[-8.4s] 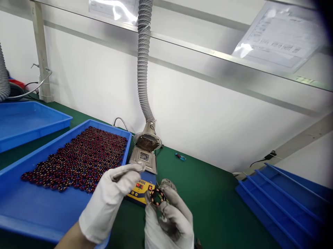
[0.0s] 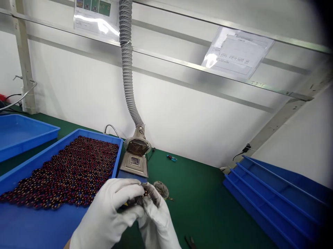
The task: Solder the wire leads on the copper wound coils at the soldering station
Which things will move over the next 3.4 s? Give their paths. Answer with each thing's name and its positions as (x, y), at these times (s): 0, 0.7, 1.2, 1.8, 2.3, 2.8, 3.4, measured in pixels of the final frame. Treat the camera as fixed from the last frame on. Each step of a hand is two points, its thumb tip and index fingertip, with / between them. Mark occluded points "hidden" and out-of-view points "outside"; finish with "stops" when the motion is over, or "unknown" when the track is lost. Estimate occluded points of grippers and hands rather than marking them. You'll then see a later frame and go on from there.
copper wound ring coil: (144, 198) (139, 202) (139, 201) (139, 205) (138, 207) (139, 204) (139, 203)
left hand: (135, 199)/(144, 190) (137, 210)/(146, 193) (127, 194)/(131, 185) (131, 206)/(138, 205) (140, 194)/(144, 188) (132, 194)/(131, 190) (125, 183)/(123, 176)
right hand: (139, 194)/(142, 186) (147, 197)/(141, 189) (144, 200)/(140, 189) (142, 197)/(138, 190) (130, 205)/(135, 214) (137, 203)/(141, 211) (133, 205)/(138, 212)

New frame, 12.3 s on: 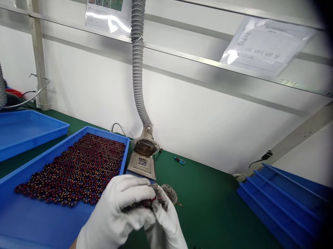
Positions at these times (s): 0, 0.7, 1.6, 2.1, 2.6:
red copper wound ring coil: (149, 203) (140, 199) (144, 202) (143, 204) (143, 199)
left hand: (149, 206)/(157, 195) (130, 190)/(134, 193) (140, 202)/(146, 200) (134, 202)/(140, 206) (129, 195)/(132, 201)
right hand: (149, 192)/(151, 186) (143, 193)/(144, 189) (147, 202)/(142, 190) (149, 203)/(144, 187) (143, 199)/(151, 191)

